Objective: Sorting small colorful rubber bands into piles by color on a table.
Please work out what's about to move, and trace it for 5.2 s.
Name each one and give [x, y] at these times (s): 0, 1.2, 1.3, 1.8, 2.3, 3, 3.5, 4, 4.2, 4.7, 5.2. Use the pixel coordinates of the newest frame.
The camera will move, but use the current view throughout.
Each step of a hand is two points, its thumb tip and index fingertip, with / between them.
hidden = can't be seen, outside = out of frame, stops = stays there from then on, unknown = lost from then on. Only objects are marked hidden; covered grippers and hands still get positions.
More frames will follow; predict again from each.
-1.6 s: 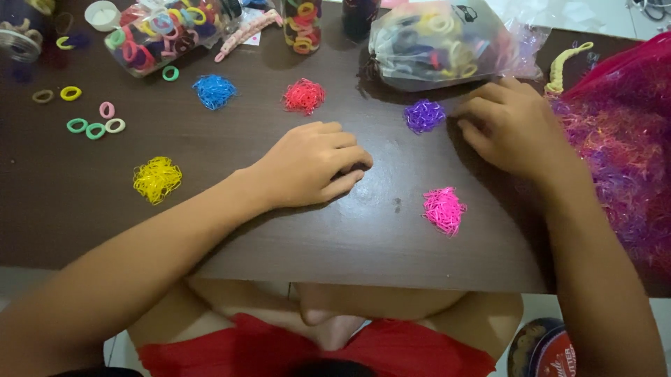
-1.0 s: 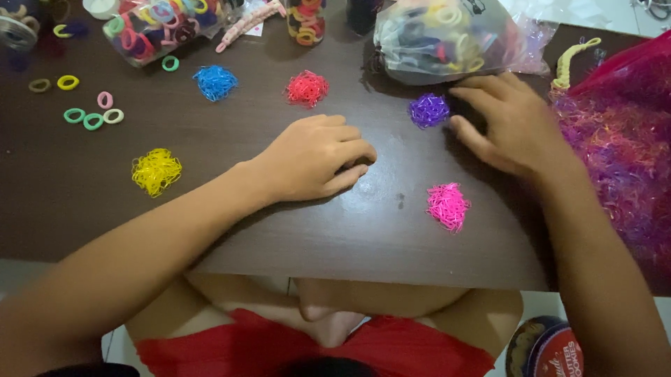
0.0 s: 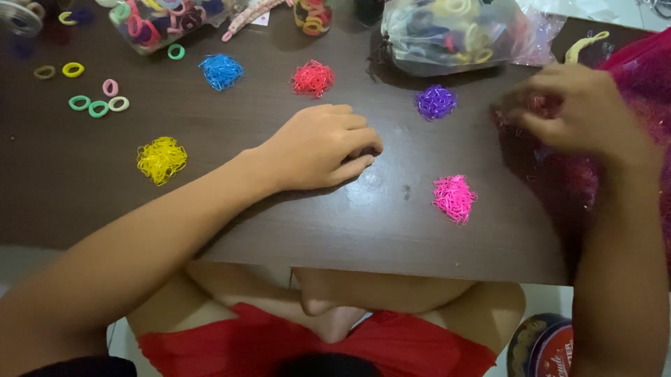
left hand: [365, 158]/[372, 149] [365, 158]/[371, 149] [366, 158]/[371, 149] [366, 160]/[371, 150] [368, 160]/[372, 151] [366, 160]/[372, 150] [374, 175]/[384, 167] [395, 173]/[402, 139] [395, 166]/[396, 151] [395, 157]/[400, 148] [391, 148]/[395, 147]
right hand: [524, 115]/[515, 96] [528, 112]/[523, 103] [533, 111]/[528, 102] [538, 107]/[534, 96] [499, 158]/[488, 150] [541, 105]/[533, 91] [522, 114]/[519, 98] [417, 145]/[417, 146] [410, 146]/[412, 150] [404, 144]/[409, 158] [404, 147]/[409, 159]

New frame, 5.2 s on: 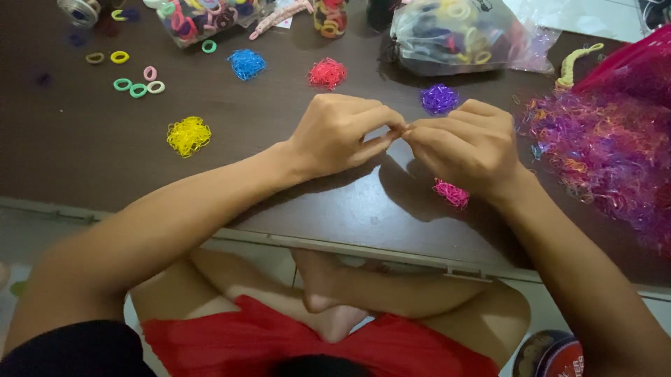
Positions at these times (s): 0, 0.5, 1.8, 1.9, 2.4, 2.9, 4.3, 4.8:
small blue rubber band: hidden hidden hidden hidden [508, 122] [418, 116] hidden hidden
left hand: [397, 127]/[401, 124] [192, 74]/[200, 68] [207, 139]/[201, 116] [208, 139]/[201, 117] [294, 114]/[302, 80] [412, 127]/[426, 103] unknown
right hand: [409, 126]/[413, 137] [439, 105]/[438, 113] [536, 113]/[525, 99] [528, 120]/[523, 104] [522, 127]/[521, 110] [426, 121]/[426, 119] [437, 112]/[437, 115] [525, 69]/[518, 68]

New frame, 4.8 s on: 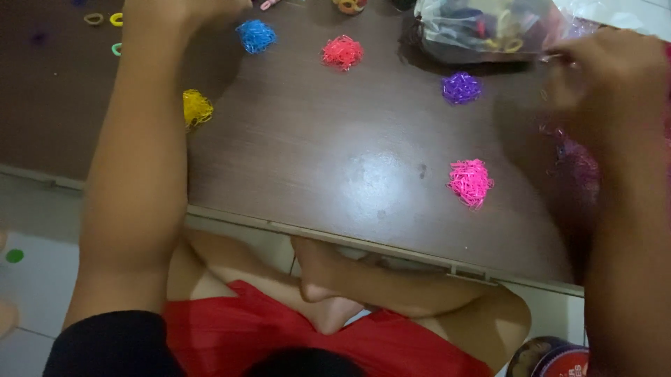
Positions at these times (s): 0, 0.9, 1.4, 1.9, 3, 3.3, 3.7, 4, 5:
right hand: [562, 57]/[555, 56] [548, 101]/[554, 91] [449, 103]/[452, 99] [466, 92]/[470, 88] [529, 68]/[531, 62] [574, 57]/[572, 55] [591, 81]/[577, 69] [573, 110]/[570, 95] [553, 120]/[557, 105]

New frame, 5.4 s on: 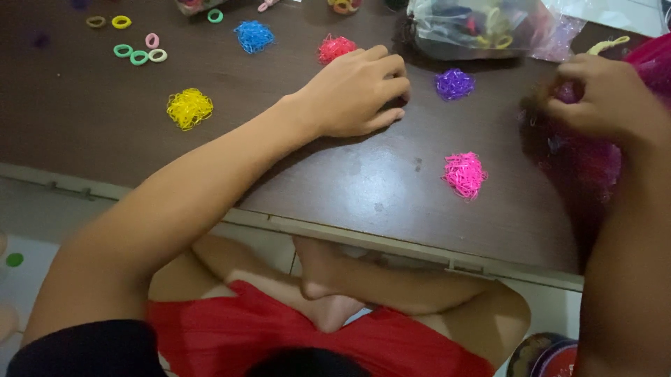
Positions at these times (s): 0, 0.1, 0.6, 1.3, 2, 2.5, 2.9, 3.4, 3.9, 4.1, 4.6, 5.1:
small purple rubber band: hidden hidden [500, 101] [497, 94] [479, 78] hidden hidden hidden hidden hidden hidden hidden
right hand: [551, 105]/[554, 98] [550, 99]/[549, 92] [517, 101]/[512, 86] [518, 101]/[513, 81] [497, 81]/[494, 72] [566, 86]/[554, 78] [535, 120]/[527, 101] [566, 98]/[564, 89] [534, 108]/[529, 93] [533, 108]/[530, 95] [553, 92]/[540, 78] [530, 99]/[533, 82]

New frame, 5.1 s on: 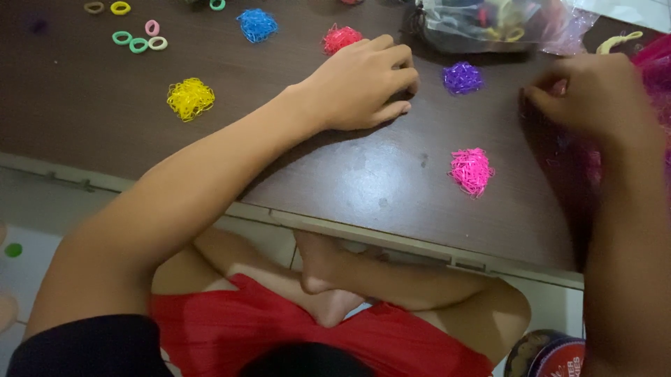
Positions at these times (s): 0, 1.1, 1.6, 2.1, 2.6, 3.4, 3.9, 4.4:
small yellow rubber band: hidden hidden hidden hidden [462, 88] [303, 83] [181, 78] hidden
left hand: [407, 102]/[405, 87] [407, 102]/[407, 87] [408, 102]/[408, 87] [408, 102]/[408, 86] [426, 102]/[434, 67] unknown
right hand: [538, 94]/[542, 77] [548, 83]/[546, 69] [585, 73]/[579, 66] [557, 90]/[564, 80] [472, 77]/[479, 83] [495, 71]/[500, 71] [517, 75]/[519, 68] [582, 66]/[577, 59]

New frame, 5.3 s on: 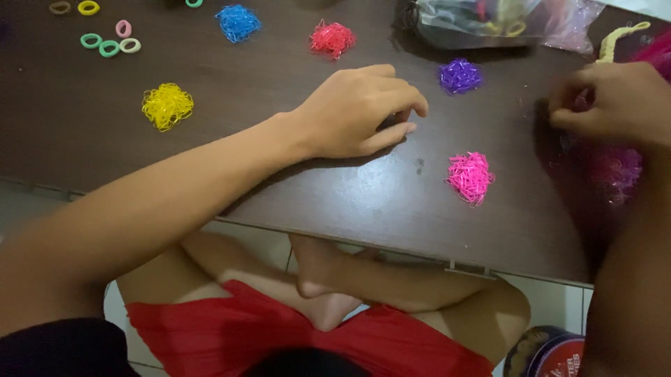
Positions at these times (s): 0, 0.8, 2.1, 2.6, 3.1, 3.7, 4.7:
small blue rubber band: [551, 117] [440, 111] hidden hidden hidden hidden hidden
small red rubber band: hidden hidden hidden [518, 103] [506, 98] [440, 109] hidden
left hand: [405, 126]/[417, 112] [426, 116]/[429, 104] unknown
right hand: [562, 118]/[567, 103] [451, 103]/[451, 109] [570, 57]/[568, 47] [533, 98]/[544, 86] [518, 93]/[518, 84] [441, 107]/[452, 106] [552, 51]/[550, 40]

